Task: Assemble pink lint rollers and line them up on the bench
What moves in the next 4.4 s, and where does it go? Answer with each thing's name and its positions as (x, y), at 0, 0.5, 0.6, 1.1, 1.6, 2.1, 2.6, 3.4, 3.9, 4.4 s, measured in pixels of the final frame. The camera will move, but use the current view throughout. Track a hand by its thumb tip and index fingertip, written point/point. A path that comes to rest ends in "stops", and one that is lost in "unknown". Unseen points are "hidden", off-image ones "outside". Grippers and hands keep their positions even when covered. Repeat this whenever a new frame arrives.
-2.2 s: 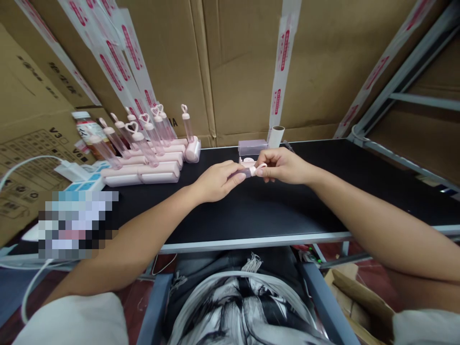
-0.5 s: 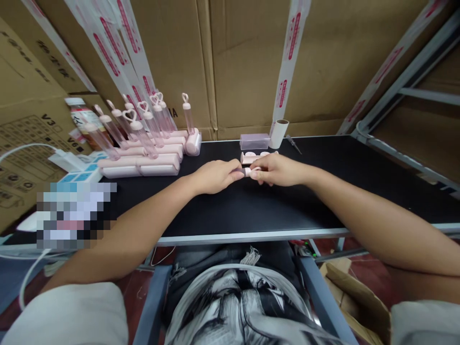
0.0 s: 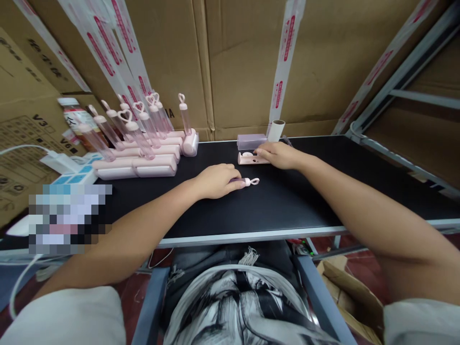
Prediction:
white lint roll: (275, 131) (273, 134) (278, 125) (239, 134) (232, 133) (232, 139) (242, 145) (238, 145) (235, 143) (238, 146)
pink round end cap: (262, 154) (262, 154) (262, 154) (262, 154) (262, 154) (266, 137) (262, 141) (260, 142) (257, 140) (258, 144)
left hand: (244, 184)/(240, 184) (243, 174)/(238, 172) (240, 167)/(237, 163) (232, 147)/(225, 139) (224, 141)/(219, 137) (220, 140)/(219, 142) (230, 147)/(226, 145) (225, 145)/(225, 144) (221, 137)/(221, 142) (224, 142)/(225, 145)

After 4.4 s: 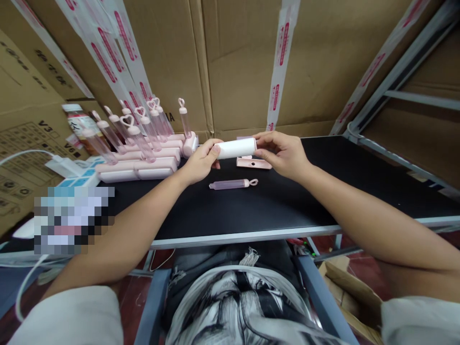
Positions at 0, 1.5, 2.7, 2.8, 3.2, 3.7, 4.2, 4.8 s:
white lint roll: (235, 149) (218, 147) (225, 155) (226, 154) (224, 149) (214, 144) (215, 148) (227, 153)
pink roller frame: (254, 164) (254, 164) (254, 164) (254, 164) (254, 164) (254, 164) (240, 147) (242, 151)
pink round end cap: (246, 157) hidden (230, 150) (231, 148) (227, 142) (212, 129) (207, 133) hidden
left hand: (223, 144)/(224, 148) (230, 144)/(220, 139) (230, 164)/(231, 147) (232, 163)/(231, 148) (231, 156)/(228, 145) (224, 146)/(211, 123) (215, 139)/(210, 134) (226, 142)/(225, 138)

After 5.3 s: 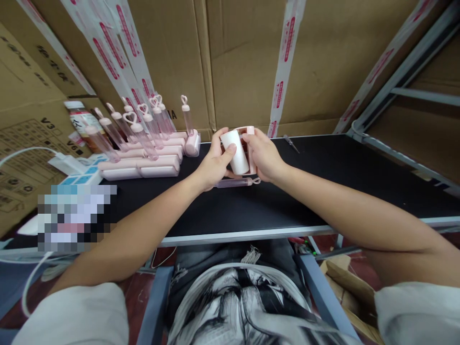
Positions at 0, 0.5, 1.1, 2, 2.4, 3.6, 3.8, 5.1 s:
translucent purple handle tube: (231, 183) (231, 183) (231, 183) (227, 177) (233, 153) (236, 145) (240, 153) (214, 167)
pink heart-loop handle cap: (254, 181) (254, 181) (254, 181) hidden hidden hidden (248, 170) (201, 183)
white lint roll: (235, 152) (241, 157) (241, 162) (202, 141) (198, 142) (220, 124) (228, 115) (235, 138)
pink roller frame: (251, 150) (254, 154) (246, 160) (211, 142) (207, 145) (227, 135) (232, 128) (228, 149)
translucent purple roller cover: (247, 144) (247, 144) (247, 144) (247, 144) (247, 144) (247, 144) (246, 141) (244, 122)
left hand: (235, 144)/(229, 130) (248, 152)/(239, 134) (247, 157)/(241, 137) (215, 129)/(211, 123) (213, 135)/(208, 127) (205, 118)/(216, 129) (223, 129)/(234, 144) (234, 147)/(228, 158)
right hand: (241, 131)/(236, 133) (247, 122)/(246, 132) (251, 129)/(249, 135) (223, 184)/(221, 176) (234, 157)/(227, 154) (229, 150)/(232, 148) (233, 139)/(238, 143) (249, 124)/(245, 121)

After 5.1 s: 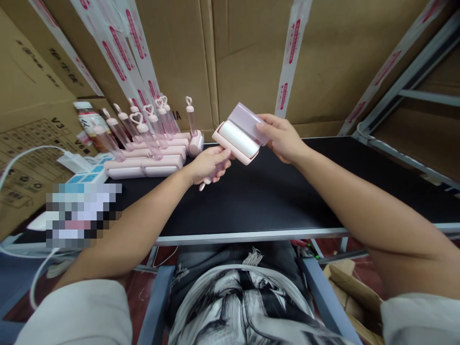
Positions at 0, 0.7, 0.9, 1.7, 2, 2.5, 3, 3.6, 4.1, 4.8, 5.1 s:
translucent purple handle tube: (218, 168) (216, 174) (220, 154) (186, 138) (182, 138) (184, 141) (184, 141) (184, 141) (194, 144) (194, 133) (206, 141)
pink heart-loop handle cap: (204, 183) (201, 184) (202, 155) (182, 118) (176, 119) (178, 120) (178, 120) (178, 120) (184, 122) (172, 110) (196, 116)
white lint roll: (239, 139) (238, 151) (237, 152) hidden hidden hidden hidden hidden hidden (215, 154) (218, 167)
pink roller frame: (232, 149) (231, 156) (231, 154) (190, 163) (190, 163) (190, 164) (190, 164) (190, 164) (202, 162) (207, 153) (212, 161)
translucent purple roller cover: (249, 123) (242, 148) (241, 151) (192, 173) (192, 174) (192, 174) (192, 174) (192, 174) (206, 172) (259, 143) (258, 141)
left hand: (238, 148)/(231, 158) (233, 162)/(231, 166) (224, 145)/(229, 155) (189, 152)/(184, 153) (189, 154)/(185, 157) (127, 152)/(129, 152) (115, 199)/(111, 178) (166, 163)/(163, 151) (198, 133)/(190, 142) (192, 113)/(189, 129) (212, 128)/(206, 141)
right hand: (253, 125)/(249, 122) (241, 160)/(235, 143) (238, 158)/(233, 145) (224, 169)/(221, 167) (223, 175)/(221, 172) (223, 177)/(221, 173) (227, 176)/(224, 171) (229, 176)/(227, 168) (232, 166)/(232, 164) (258, 146)/(258, 137) (261, 145)/(257, 134)

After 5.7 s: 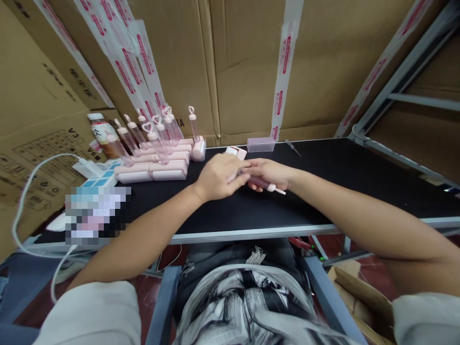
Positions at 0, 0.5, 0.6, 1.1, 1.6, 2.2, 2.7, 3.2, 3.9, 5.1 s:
translucent purple handle tube: (257, 181) (244, 169) (240, 166) (238, 157) (232, 155) (239, 176) (252, 198) (256, 205) (261, 194) (261, 194)
pink heart-loop handle cap: (275, 189) (267, 176) (261, 172) (258, 161) (287, 146) (286, 151) (286, 157) stops
white lint roll: (231, 152) (217, 160) (212, 158) (208, 154) (201, 153) (212, 165) (227, 172) (235, 176) hidden (227, 145)
pink roller frame: (241, 154) (226, 162) (221, 160) (218, 154) (212, 153) (221, 167) (233, 182) (240, 187) stops
left hand: (249, 178)/(251, 168) (232, 155)/(222, 149) (227, 153)/(217, 146) (225, 147)/(214, 141) (214, 146)/(207, 141) (227, 162)/(221, 155) (244, 175)/(240, 167) (251, 181)/(247, 174) unknown
right hand: (237, 174)/(239, 173) (246, 162)/(240, 174) (248, 159)/(243, 176) (249, 155)/(241, 161) (279, 152)/(284, 150) (283, 163)/(282, 163) (244, 168)/(240, 158) (251, 172)/(247, 165) (239, 170)/(233, 157) (253, 161)/(259, 161)

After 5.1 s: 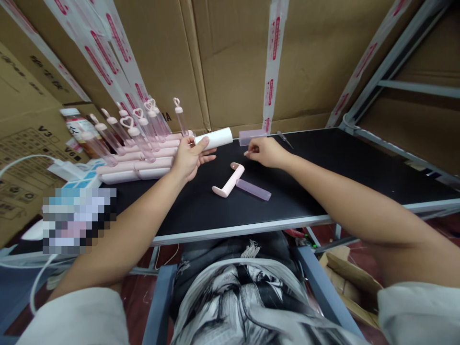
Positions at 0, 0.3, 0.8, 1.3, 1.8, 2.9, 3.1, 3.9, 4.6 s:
translucent purple handle tube: (254, 190) (254, 190) (254, 190) (254, 190) (254, 190) (254, 190) (254, 190) (244, 162) (292, 104)
white lint roll: (214, 139) (221, 141) (272, 105) (275, 124) stops
pink roller frame: (231, 181) (231, 181) (231, 181) (231, 181) (231, 181) (231, 181) (231, 181) (222, 162) (175, 135)
pink round end cap: hidden hidden (234, 137) (248, 146) (260, 153) (267, 152) stops
left hand: (213, 137)/(198, 140) (220, 136)/(204, 142) (235, 135)/(232, 136) (261, 155)/(274, 143) (256, 157)/(259, 149) (261, 157)/(265, 149) (250, 151)/(244, 153) (231, 148)/(236, 151) (204, 131)/(209, 126)
right hand: (245, 156)/(251, 155) (239, 157)/(238, 142) (278, 100)/(288, 94) (272, 120)/(271, 115) (271, 123)/(271, 115) (284, 138)/(288, 138) (283, 119)/(289, 125) (239, 177)/(242, 164) (282, 115)/(279, 118)

